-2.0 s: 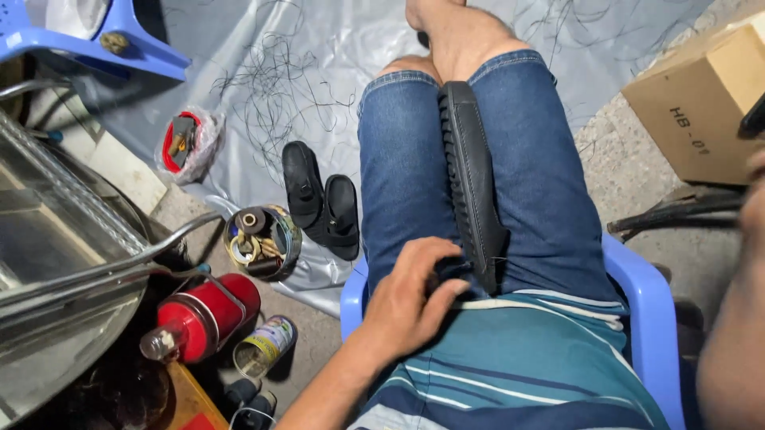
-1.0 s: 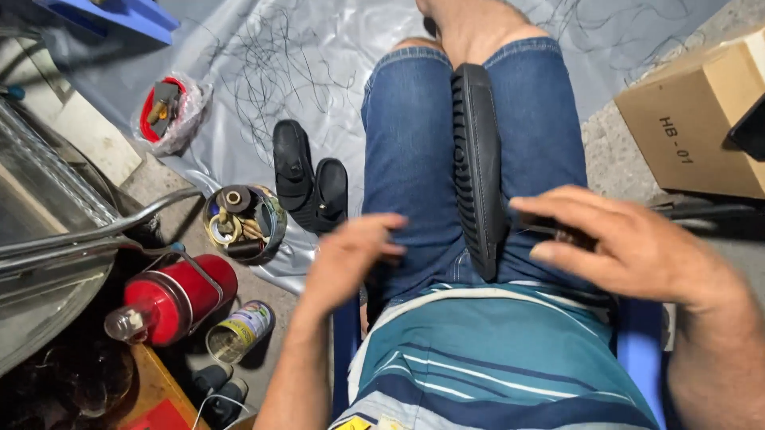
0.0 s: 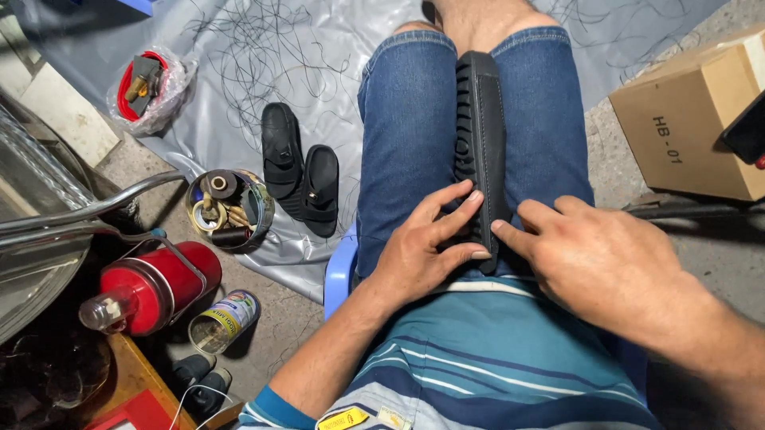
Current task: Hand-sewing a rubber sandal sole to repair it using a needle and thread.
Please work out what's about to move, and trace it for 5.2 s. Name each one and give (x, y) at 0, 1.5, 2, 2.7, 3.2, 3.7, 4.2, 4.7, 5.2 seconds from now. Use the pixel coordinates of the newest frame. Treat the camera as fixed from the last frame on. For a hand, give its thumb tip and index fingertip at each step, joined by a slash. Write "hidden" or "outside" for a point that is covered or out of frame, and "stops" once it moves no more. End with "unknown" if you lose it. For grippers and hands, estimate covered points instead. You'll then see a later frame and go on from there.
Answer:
black rubber sandal with ribbed sole: (480, 158) (473, 164) (473, 172) (489, 162) (482, 160) (487, 171) (487, 171) (483, 172) (484, 166)
black sewing thread: hidden hidden hidden hidden hidden hidden (462, 273) (475, 268) (488, 264)
left hand: (483, 253)/(480, 198) (451, 236)/(452, 212) (435, 253)/(484, 214) (491, 268)/(485, 197) (491, 270)/(484, 203) (422, 304)/(434, 296) (458, 286)/(465, 281) (470, 276)/(481, 243) (511, 283)/(511, 230)
right hand: (541, 258)/(502, 226) (519, 256)/(491, 234) (606, 248)/(551, 203) (543, 259)/(504, 233) (511, 254)/(502, 242) (521, 266)/(501, 243) (519, 279)/(495, 253) (517, 271)/(498, 248) (602, 262)/(538, 220)

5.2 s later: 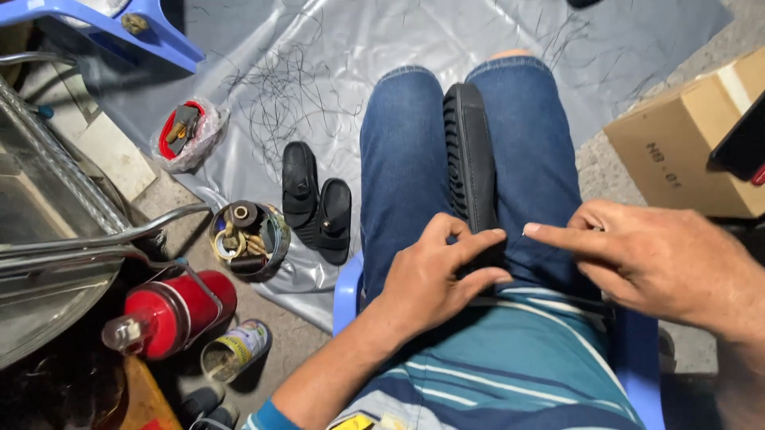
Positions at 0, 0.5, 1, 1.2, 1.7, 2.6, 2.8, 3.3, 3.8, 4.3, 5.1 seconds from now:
sewing awl with wooden handle: hidden hidden hidden hidden (542, 235) (491, 242) (490, 243) (482, 243) (475, 242) (479, 241) hidden
left hand: (503, 279)/(499, 229) (479, 256)/(481, 249) (471, 294)/(475, 285) (448, 264)/(454, 228) (475, 290)/(472, 230) (478, 272)/(467, 205) (478, 266)/(467, 204) (482, 264)/(476, 206) (479, 261)/(463, 200) (467, 262)/(478, 254) (507, 257)/(512, 230)
right hand: (592, 263)/(528, 225) (510, 281)/(506, 289) (733, 184)/(741, 186) (547, 242)/(537, 199) (502, 241)/(499, 238) (541, 251)/(494, 239) (544, 250)/(493, 238) (531, 260)/(496, 238) (505, 246)/(500, 236) (514, 257)/(491, 237) (577, 242)/(528, 215)

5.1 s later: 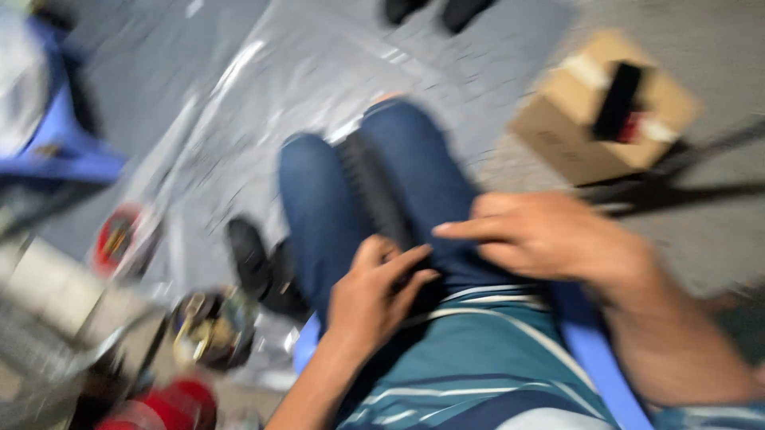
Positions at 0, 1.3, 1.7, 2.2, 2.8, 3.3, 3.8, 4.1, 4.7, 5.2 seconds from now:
sewing awl with wooden handle: hidden hidden (448, 242) (453, 227) (414, 251) (407, 253) (400, 255) (403, 252) hidden hidden
left hand: (430, 277)/(428, 250) (387, 295)/(391, 272) (401, 311)/(378, 254) (303, 280)/(331, 291) (405, 280)/(376, 224) (412, 280)/(384, 224) (414, 274)/(382, 219) (376, 296)/(377, 288) (383, 271)/(371, 250) (385, 272)/(372, 225)
right hand: (483, 245)/(437, 233) (445, 255)/(439, 251) (418, 245)/(416, 237) (452, 248)/(423, 216) (457, 245)/(413, 248) (474, 264)/(419, 244) (424, 251)/(418, 245) (435, 258)/(416, 245) (437, 266)/(413, 255) (445, 269)/(414, 251)

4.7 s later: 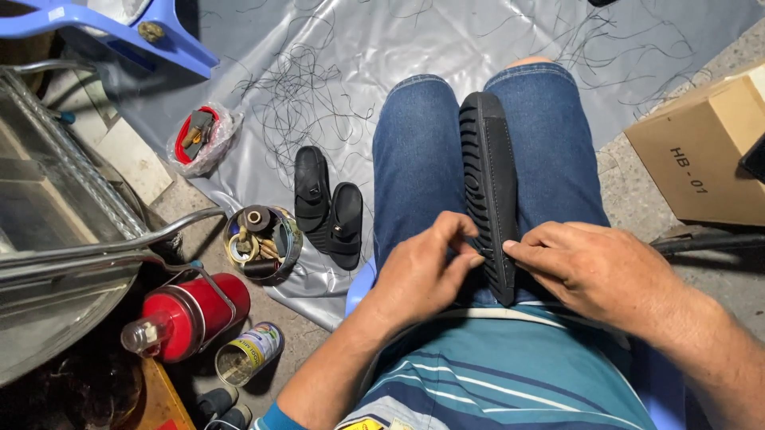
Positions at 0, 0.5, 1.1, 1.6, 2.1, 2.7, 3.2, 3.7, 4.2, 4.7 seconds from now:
sewing awl with wooden handle: hidden hidden hidden hidden hidden hidden (559, 249) (567, 238) (516, 242) (508, 244)
left hand: (475, 259)/(469, 235) (476, 261)/(477, 209) (482, 266)/(468, 242) (474, 268)/(518, 228) (515, 268)/(527, 256) (490, 285)/(494, 273) (469, 289)/(482, 284) (469, 268)/(491, 239) (392, 223)/(383, 203) (495, 274)/(483, 207)
right hand: (531, 271)/(506, 251) (538, 277)/(508, 247) (528, 269)/(509, 249) (550, 282)/(514, 245) (593, 284)/(557, 230) (539, 266)/(544, 276) (539, 250)/(532, 240) (522, 233)/(515, 231) (557, 258)/(513, 233) (558, 252)/(509, 240)

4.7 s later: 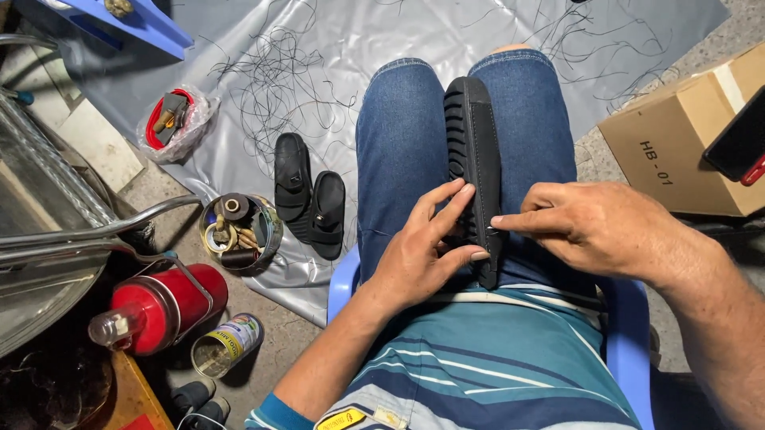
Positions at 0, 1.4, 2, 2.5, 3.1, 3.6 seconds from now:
sewing awl with wooden handle: (493, 227) (477, 226) (534, 223) (588, 221) (574, 215) hidden
left hand: (480, 256)/(469, 190) (445, 269)/(450, 267) (450, 244)/(496, 207) (493, 229)/(496, 221) (505, 225)/(510, 216) (490, 256)/(493, 246)
right hand: (541, 234)/(493, 223) (520, 239)/(491, 224) (549, 258)/(502, 226) (561, 249)/(538, 172) (543, 237)/(530, 158) (527, 219)/(514, 216)

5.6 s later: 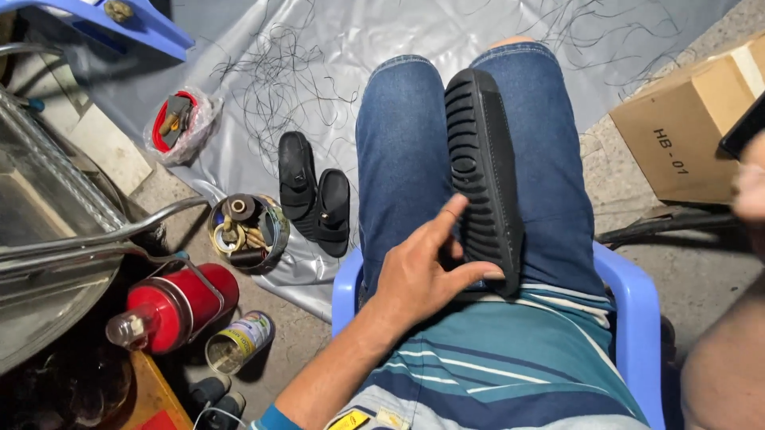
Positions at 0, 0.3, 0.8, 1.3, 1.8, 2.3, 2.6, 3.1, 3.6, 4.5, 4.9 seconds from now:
sewing awl with wooden handle: hidden hidden (543, 219) (536, 223) (495, 216) (495, 219) (487, 220) (475, 222) (479, 226) hidden hidden
black sewing thread: (633, 203) (628, 176) (500, 220) hidden hidden hidden hidden hidden hidden (518, 222) (524, 231)
left hand: (495, 275)/(460, 196) (506, 258)/(460, 175) (480, 258)/(464, 198) (445, 247)/(460, 212) (441, 234)/(441, 189) (483, 249)/(470, 182) (491, 249)/(479, 183) (486, 252)/(476, 188) (445, 252)/(450, 244) (445, 251)/(490, 207) (501, 250)/(508, 226)
right hand: (734, 208)/(758, 215) (719, 186)/(713, 163) (515, 224)/(518, 214) (514, 239)/(514, 222) (541, 227)/(502, 213) (542, 228)/(498, 216) (532, 241)/(502, 211) (508, 227)/(493, 219) (518, 238)/(496, 223) (599, 247)/(546, 208) (589, 246)/(532, 211)

